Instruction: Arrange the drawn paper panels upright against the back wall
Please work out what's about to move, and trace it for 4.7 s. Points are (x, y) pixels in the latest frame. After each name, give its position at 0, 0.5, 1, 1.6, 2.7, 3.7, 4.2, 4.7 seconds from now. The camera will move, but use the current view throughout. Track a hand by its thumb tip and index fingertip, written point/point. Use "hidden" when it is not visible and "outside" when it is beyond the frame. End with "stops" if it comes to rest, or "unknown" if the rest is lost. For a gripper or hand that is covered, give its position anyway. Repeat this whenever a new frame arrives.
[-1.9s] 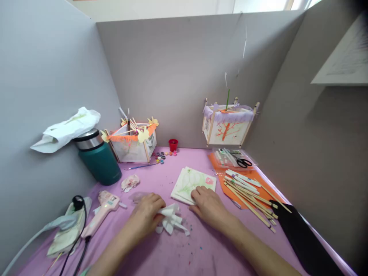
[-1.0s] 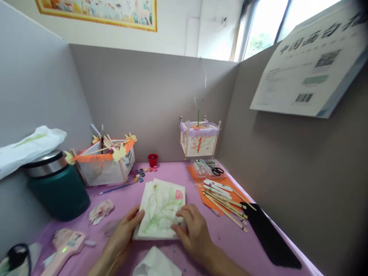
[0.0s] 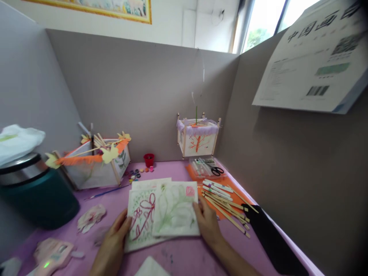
paper panel with green leaf drawing: (176, 209) (201, 196) (195, 198) (201, 201) (201, 201) (201, 201) (189, 197) (168, 230)
paper panel with magenta flower drawing: (141, 217) (151, 217) (150, 216) (155, 219) (139, 210) (124, 237) (117, 229) hidden
paper panel with orange flower drawing: hidden (153, 180) (151, 181) (159, 181) (190, 185) (152, 222) (143, 213) (142, 220)
left hand: (134, 215)/(133, 206) (132, 218)/(133, 205) (130, 215)/(131, 205) (135, 221)/(133, 208) (120, 214)/(118, 206) (140, 220)/(134, 206) (128, 214)/(126, 203) (139, 224)/(144, 212)
right hand: (195, 203)/(192, 199) (218, 191)/(217, 189) (211, 192)/(210, 188) (187, 212)/(182, 210) (207, 196)/(204, 192) (188, 212)/(184, 213) (209, 198)/(207, 193) (184, 212)/(185, 209)

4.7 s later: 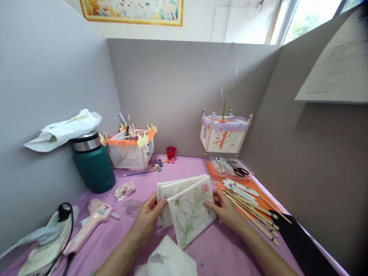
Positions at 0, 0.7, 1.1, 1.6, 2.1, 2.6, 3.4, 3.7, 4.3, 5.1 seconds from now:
paper panel with green leaf drawing: (191, 211) (181, 152) (186, 148) (187, 151) (187, 150) (164, 177) (180, 144) (175, 165) (170, 172) (178, 171)
paper panel with orange flower drawing: (165, 201) hidden hidden hidden hidden (177, 146) stops
small red cup: (171, 153) (171, 153) (171, 153) (171, 153) (171, 153) (171, 153) (171, 153) (171, 153) (162, 150) (155, 152)
left hand: (167, 199)/(170, 192) (151, 189)/(153, 188) (156, 191)/(158, 191) (160, 195)/(162, 195) (160, 195)/(162, 194) (158, 193)/(158, 196) (159, 197)/(157, 195) (159, 198)/(158, 195) (159, 200)/(158, 195) (158, 203)/(160, 196)
right hand: (206, 201)/(206, 200) (189, 155)/(190, 154) (194, 150)/(195, 150) (196, 152)/(195, 152) (198, 152)/(198, 157) (180, 170)/(180, 176) (189, 149)/(190, 152) (186, 160)/(189, 160) (164, 151)/(164, 151) (185, 168)/(188, 165)

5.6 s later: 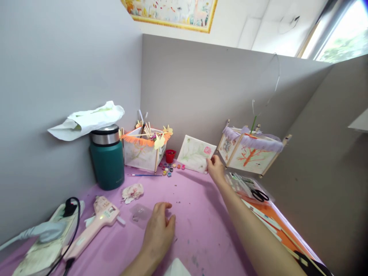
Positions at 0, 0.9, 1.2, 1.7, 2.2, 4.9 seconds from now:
paper panel with green leaf drawing: (196, 154) (187, 157) (188, 157) (188, 157) (188, 157) hidden
paper panel with magenta flower drawing: hidden hidden hidden hidden (214, 155) (225, 164)
right hand: (208, 159)/(207, 160) (204, 159)/(204, 158) (207, 164)/(208, 165) (210, 163)/(206, 165) (212, 163)/(212, 165) (237, 183)/(234, 184)

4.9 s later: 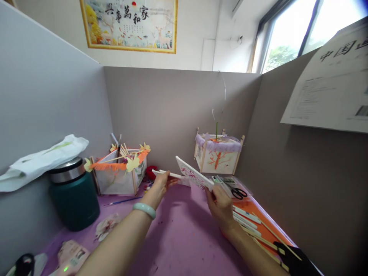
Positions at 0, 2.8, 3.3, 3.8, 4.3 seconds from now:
right hand: (208, 190)/(206, 192) (181, 202)/(178, 198) (176, 166)/(176, 165) (170, 168)/(169, 170) outside

